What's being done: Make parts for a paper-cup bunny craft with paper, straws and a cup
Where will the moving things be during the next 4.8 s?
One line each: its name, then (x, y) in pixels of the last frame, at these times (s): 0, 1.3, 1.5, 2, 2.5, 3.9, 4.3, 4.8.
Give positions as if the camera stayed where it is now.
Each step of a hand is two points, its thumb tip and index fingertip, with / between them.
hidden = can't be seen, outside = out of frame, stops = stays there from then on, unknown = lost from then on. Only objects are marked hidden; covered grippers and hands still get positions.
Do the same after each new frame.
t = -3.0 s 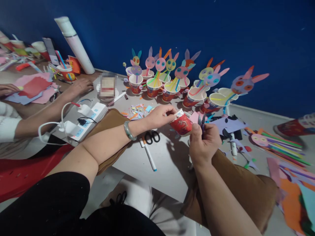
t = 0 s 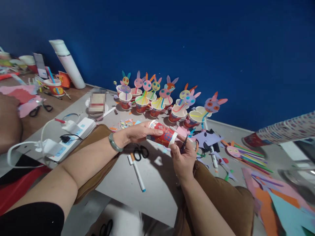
red patterned paper cup: (162, 134) (163, 135) (163, 134) (161, 133) (160, 134) (161, 134) (159, 132) (168, 129)
small dark thread snips: (185, 142) (185, 144) (184, 145) (181, 144) (180, 144) (181, 147) (176, 145) (181, 143)
left hand: (166, 134)/(167, 132) (166, 133)/(166, 134) (165, 134)/(166, 134) (166, 133)/(165, 131) (165, 134)/(166, 131) (162, 132)/(165, 130) (161, 131)/(164, 129) (167, 129)/(159, 118)
right hand: (171, 142)/(175, 135) (170, 144)/(174, 136) (170, 144)/(175, 137) (168, 142)/(171, 134) (167, 142)/(172, 136) (170, 145)/(174, 138) (161, 146)/(173, 132) (167, 140)/(178, 131)

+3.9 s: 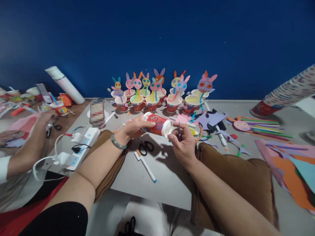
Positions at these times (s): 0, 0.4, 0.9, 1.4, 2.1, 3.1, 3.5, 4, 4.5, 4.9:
red patterned paper cup: (157, 125) (156, 124) (164, 119) (153, 117) (154, 118) (153, 119) (153, 121) stops
small dark thread snips: (179, 132) (174, 132) (179, 129) (166, 133) (164, 134) (161, 135) (160, 135) (160, 134) stops
left hand: (157, 123)/(161, 120) (156, 122)/(159, 120) (162, 119)/(154, 112) (156, 112)/(154, 112) (154, 111)/(155, 113) (157, 115)/(147, 112) (157, 115)/(148, 114) (157, 115)/(150, 115) (158, 114)/(153, 115) (160, 118)/(151, 113)
right hand: (167, 133)/(171, 126) (160, 136)/(169, 121) (165, 129)/(175, 119) (158, 135)/(160, 130) (159, 134)/(160, 137) (157, 137)/(159, 138) (157, 137)/(159, 140) (158, 136)/(158, 139) (159, 135)/(159, 137) (159, 136)/(159, 137)

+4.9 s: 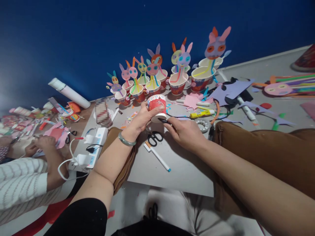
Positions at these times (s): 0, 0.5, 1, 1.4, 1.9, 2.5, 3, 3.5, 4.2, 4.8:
red patterned paper cup: (158, 108) (159, 108) (159, 108) (159, 108) (160, 106) (159, 103) (158, 103) (157, 102) (157, 103) (169, 105)
small dark thread snips: (165, 121) (166, 119) (167, 119) (167, 119) (167, 117) (166, 116) (165, 117) (170, 120) (173, 116) (189, 110)
left hand: (163, 105)/(153, 101) (161, 102)/(159, 103) (162, 102)/(158, 103) (162, 102)/(158, 102) (160, 101)/(161, 103) (158, 101)/(160, 101) (157, 98)/(160, 100) (153, 96)/(158, 98) (156, 99)/(157, 100) (166, 106)/(166, 108)
right hand: (165, 124)/(167, 125) (166, 122)/(167, 126) (166, 122)/(168, 126) (166, 122)/(167, 125) (166, 120)/(166, 124) (165, 117)/(169, 126) (164, 122)/(170, 129) (165, 122)/(169, 126) (168, 118)/(173, 122) (178, 112)/(186, 115)

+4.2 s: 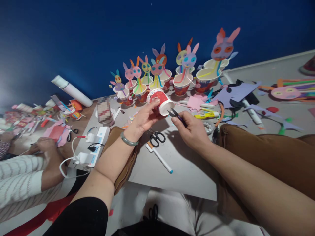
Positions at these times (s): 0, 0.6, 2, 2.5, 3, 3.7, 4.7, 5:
red patterned paper cup: (161, 103) (173, 106) (166, 112) stops
small dark thread snips: (177, 117) (194, 111) hidden (176, 117) (176, 117) (174, 117) stops
left hand: (160, 99)/(161, 101) (170, 107)/(170, 109) (174, 122)/(169, 106) (172, 117)/(171, 104) (168, 113)/(168, 102) (169, 112)/(166, 102) (166, 117)/(164, 104) (166, 119)/(164, 107)
right hand: (172, 118)/(177, 123) (183, 113)/(190, 117) unknown

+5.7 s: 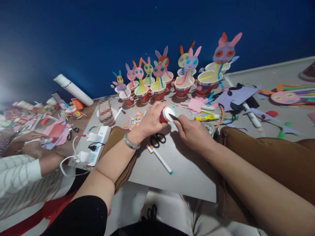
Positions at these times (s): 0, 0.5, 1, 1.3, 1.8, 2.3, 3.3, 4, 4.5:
right hand: (175, 122)/(177, 123) (175, 122)/(177, 122) (175, 121)/(178, 122) (176, 120)/(179, 120) (175, 121)/(178, 121) (175, 122)/(180, 122) (174, 124)/(177, 124) (174, 125)/(177, 125) (179, 127)/(178, 126)

